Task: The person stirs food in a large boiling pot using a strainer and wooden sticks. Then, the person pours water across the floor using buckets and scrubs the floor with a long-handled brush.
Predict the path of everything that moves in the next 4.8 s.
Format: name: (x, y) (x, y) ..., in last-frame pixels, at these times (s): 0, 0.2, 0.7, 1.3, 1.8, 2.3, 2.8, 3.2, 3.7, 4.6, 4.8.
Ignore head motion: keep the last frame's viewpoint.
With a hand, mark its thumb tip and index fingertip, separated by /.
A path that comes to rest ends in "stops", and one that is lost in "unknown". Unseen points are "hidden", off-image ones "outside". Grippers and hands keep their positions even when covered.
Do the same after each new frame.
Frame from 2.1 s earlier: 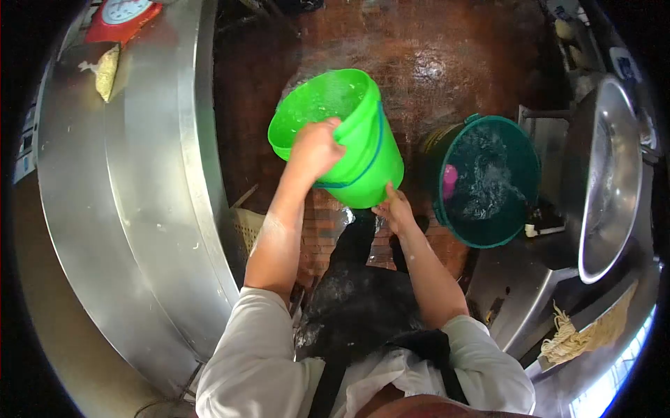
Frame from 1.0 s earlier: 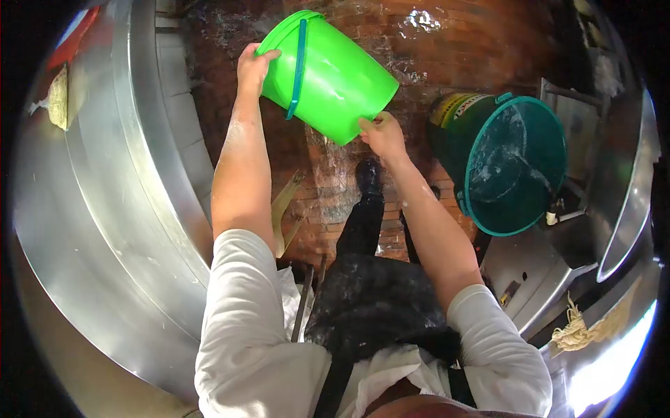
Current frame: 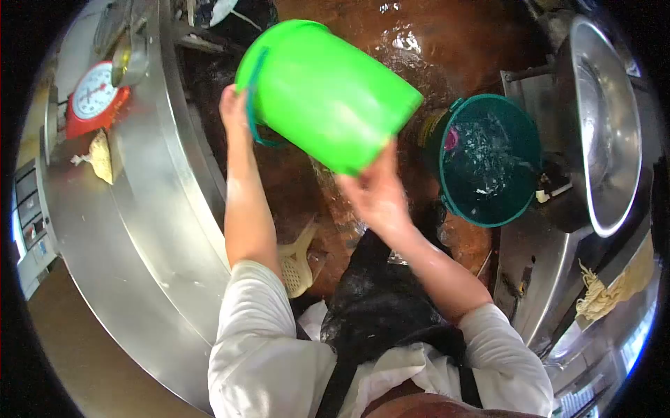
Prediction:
bright green plastic bucket: (325, 96) (466, 151) (507, 168) (490, 155) (478, 155) (508, 155) (461, 83) (377, 51) (375, 25) outside outside
left hand: (248, 87)/(245, 87) (430, 128)/(406, 114) (506, 141)/(488, 121) (479, 134)/(462, 117) (473, 141)/(466, 132) (532, 181)/(533, 167) (517, 105)/(510, 103) (383, 31)/(383, 19) outside outside outside
right hand: (347, 178)/(385, 133) (491, 232)/(509, 214) (520, 206)/(521, 214) (501, 177)/(502, 189) (483, 180)/(484, 186) (517, 215)/(499, 209) (458, 179)/(435, 172) (413, 106)/(404, 116) (394, 59)/(396, 70) outside/(460, 5) outside

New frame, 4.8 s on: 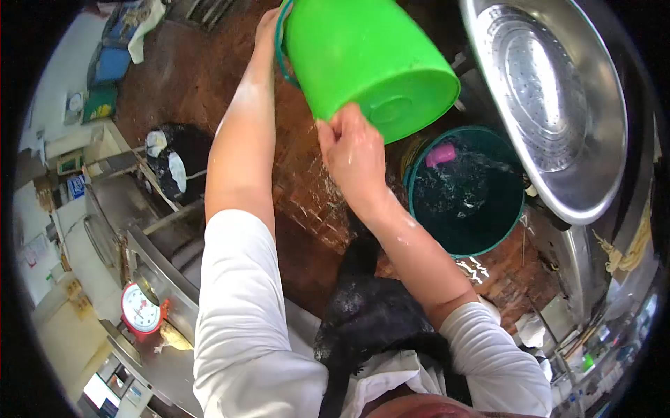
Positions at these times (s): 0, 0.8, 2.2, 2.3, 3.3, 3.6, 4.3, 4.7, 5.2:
bright green plastic bucket: (364, 63) (482, 205) (450, 179) (456, 184) (242, 136) (185, 105) (248, 108) (276, 112) (179, 84)
left hand: (285, 10)/(284, 9) (464, 177)/(441, 168) (459, 189)/(451, 180) (469, 199)/(461, 189) (207, 123)/(203, 116) (157, 99)/(154, 96) (226, 106)/(221, 96) (248, 104)/(249, 107) (129, 94)/(133, 95)
right hand: (322, 126)/(336, 119) (502, 227)/(517, 224) (483, 195)/(481, 194) (492, 202)/(484, 201) (309, 149)/(322, 154) (222, 105)/(236, 107) (318, 132)/(326, 139) (299, 121)/(315, 117) (188, 114)/(199, 100)

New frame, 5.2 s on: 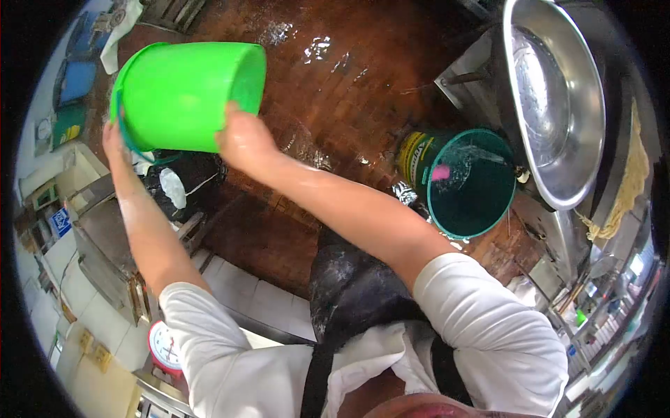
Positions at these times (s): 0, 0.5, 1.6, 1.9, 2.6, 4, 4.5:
bright green plastic bucket: (191, 98) (500, 207) (446, 165) (447, 165) (462, 185) (287, 210) (280, 152)
left hand: (120, 114)/(122, 114) (507, 224)/(492, 218) (436, 161)/(425, 154) (435, 159)/(427, 151) (486, 212)/(482, 203) (307, 246)/(312, 238) (283, 183)/(288, 186)
right hand: (226, 137)/(235, 120) (517, 239)/(520, 236) (459, 169)/(463, 166) (460, 165)/(463, 163) (497, 197)/(493, 195) (280, 209)/(274, 208) (283, 133)/(278, 125)

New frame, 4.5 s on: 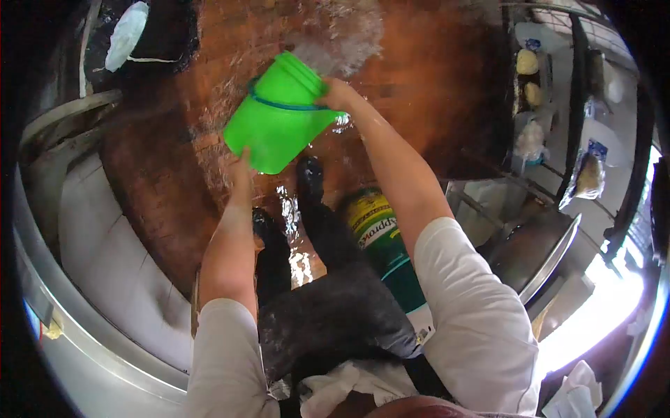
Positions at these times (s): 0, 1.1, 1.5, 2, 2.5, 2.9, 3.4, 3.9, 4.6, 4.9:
bright green plastic bucket: (281, 115) (196, 192) (323, 137) (379, 261) (483, 371) (445, 327) (406, 268) (400, 254) (402, 270) (421, 316)
left hand: (246, 148)/(246, 155) (175, 247)/(177, 251) (307, 151)/(291, 144) (296, 259)/(282, 258) (434, 383)/(445, 368) (431, 307)/(436, 299) (398, 234)/(410, 211) (395, 230)/(401, 212) (410, 264)/(412, 255) (435, 318)/(440, 305)
right hand: (314, 103)/(314, 89) (211, 174)/(206, 164) (363, 156)/(370, 145) (409, 294)/(422, 277) (450, 383)/(451, 379) (427, 331)/(432, 335) (401, 279)/(391, 287) (392, 264)/(380, 268) (385, 272)/(375, 272) (391, 318)/(376, 312)

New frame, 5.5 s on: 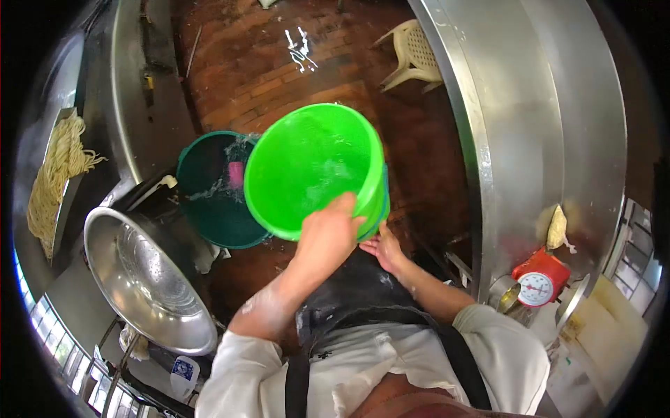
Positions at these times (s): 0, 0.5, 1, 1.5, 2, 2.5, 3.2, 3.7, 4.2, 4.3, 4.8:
bright green plastic bucket: (317, 172) (417, 167) (381, 120) (348, 94) (260, 195) (284, 302) (263, 261) stops
left hand: (359, 219)/(348, 207) (422, 138)/(416, 125) (345, 97)/(341, 97) (281, 101)/(279, 99) (235, 277)/(220, 270) (288, 314)/(277, 320) (282, 266)/(279, 260) (340, 323)/(341, 322) (379, 293)/(375, 309) (387, 294)/(382, 311) (368, 291)/(364, 290)
right hand: (383, 220)/(369, 224) (430, 194)/(426, 198) (397, 134)/(408, 131) (377, 132)/(393, 136) (291, 132)/(309, 133) (278, 242)/(274, 237) (274, 222)/(270, 214) (221, 228)/(216, 225) (203, 118)/(199, 120) (207, 130)/(202, 130) (177, 197)/(175, 194)

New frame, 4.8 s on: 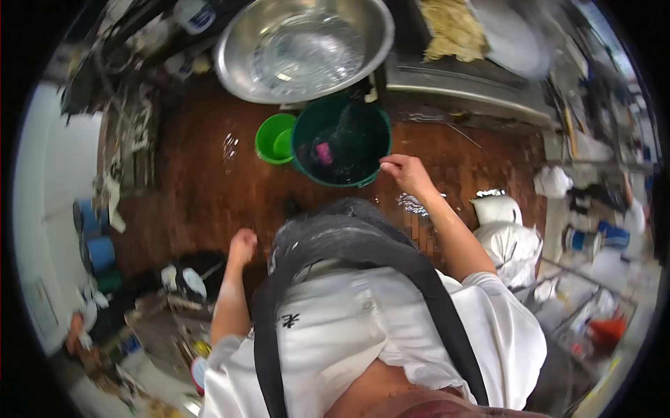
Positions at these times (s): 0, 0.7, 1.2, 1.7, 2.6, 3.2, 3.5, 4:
left hand: (255, 239)/(253, 235) (246, 220)/(246, 213) (249, 172)/(238, 154) (271, 274)/(268, 273) (380, 166)/(377, 158) (433, 159)/(420, 157) (426, 156)/(416, 161) (440, 130)/(435, 133)
right hand: (384, 167)/(385, 161) (349, 196)/(351, 182) (361, 168)/(367, 136) (397, 192)/(397, 171) (496, 209)/(497, 193) (530, 166)/(528, 149) (511, 154)/(506, 147) (503, 135)/(502, 136)

